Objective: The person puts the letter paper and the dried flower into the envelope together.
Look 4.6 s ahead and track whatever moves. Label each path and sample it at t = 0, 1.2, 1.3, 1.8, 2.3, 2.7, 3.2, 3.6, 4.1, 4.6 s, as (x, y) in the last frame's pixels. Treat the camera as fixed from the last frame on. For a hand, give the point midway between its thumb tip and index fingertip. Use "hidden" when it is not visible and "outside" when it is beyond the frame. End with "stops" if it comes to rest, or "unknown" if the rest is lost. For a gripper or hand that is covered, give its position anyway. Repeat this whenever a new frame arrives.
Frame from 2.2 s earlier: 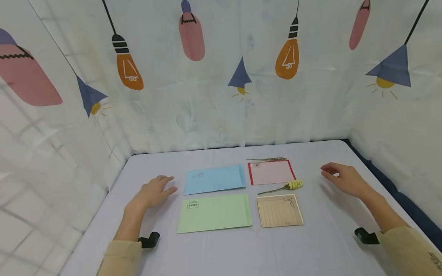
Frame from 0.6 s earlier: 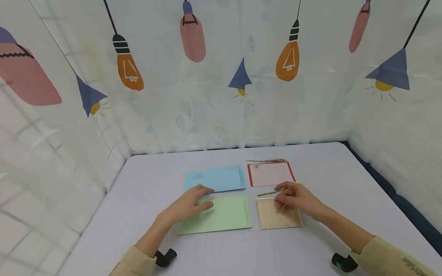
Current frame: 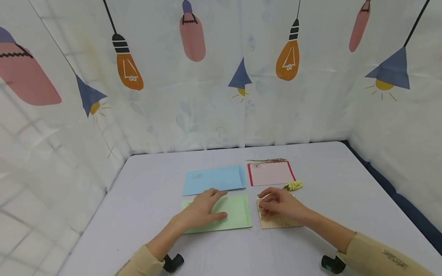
left hand: (220, 206) (228, 217) (228, 217) (229, 217) (228, 217) (224, 217) stops
right hand: (255, 204) (241, 210) (241, 210) (239, 211) (238, 213) (238, 212) (239, 213) (251, 211) (269, 203) (282, 201)

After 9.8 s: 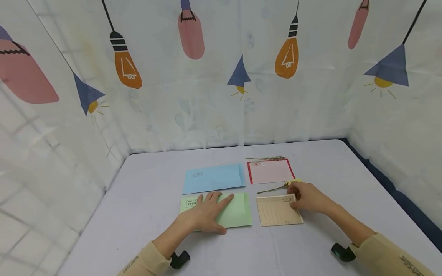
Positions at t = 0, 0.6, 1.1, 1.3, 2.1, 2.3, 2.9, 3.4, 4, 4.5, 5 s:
beige lined letter paper: (280, 210) (279, 209) (278, 209) (278, 209) (276, 206) (274, 203) (267, 207) (266, 208) (261, 207) (253, 208) (249, 208)
right hand: (284, 202) (286, 197) (286, 196) (285, 196) (285, 193) (285, 191) (278, 195) (275, 195) (268, 195) (261, 195) (259, 195)

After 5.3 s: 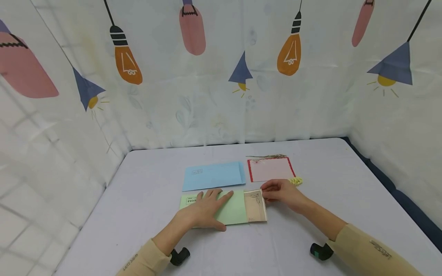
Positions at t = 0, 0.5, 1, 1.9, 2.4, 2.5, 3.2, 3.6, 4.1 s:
right hand: (256, 195) (250, 195) (248, 196) (244, 197) (244, 197) (248, 197) (279, 185) (288, 182) (290, 181)

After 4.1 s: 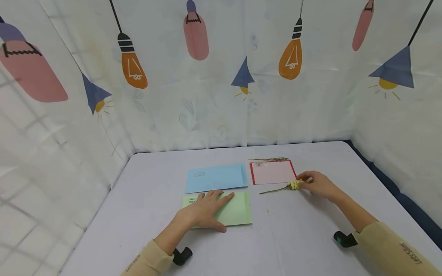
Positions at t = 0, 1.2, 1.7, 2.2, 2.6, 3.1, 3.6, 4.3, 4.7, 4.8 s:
yellow dried flower: (290, 186) (286, 185) (287, 183) (283, 188) (281, 192) (277, 197) (269, 198) (264, 201) (260, 200) (258, 200)
right hand: (293, 184) (292, 185) (294, 183) (292, 188) (289, 192) (285, 195) (278, 197) (270, 198) (265, 198) (265, 199)

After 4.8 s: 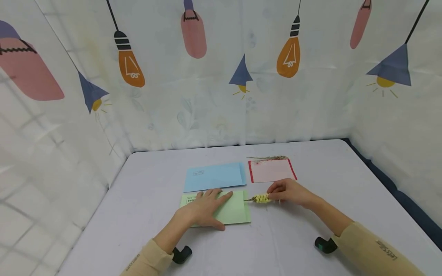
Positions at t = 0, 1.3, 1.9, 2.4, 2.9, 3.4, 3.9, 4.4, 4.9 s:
yellow dried flower: (256, 199) (249, 203) (248, 204) (247, 203) (247, 203) (245, 205) hidden hidden hidden
right hand: (263, 198) (250, 203) (247, 204) (245, 204) (241, 205) (240, 203) (239, 201) (241, 200) (246, 199)

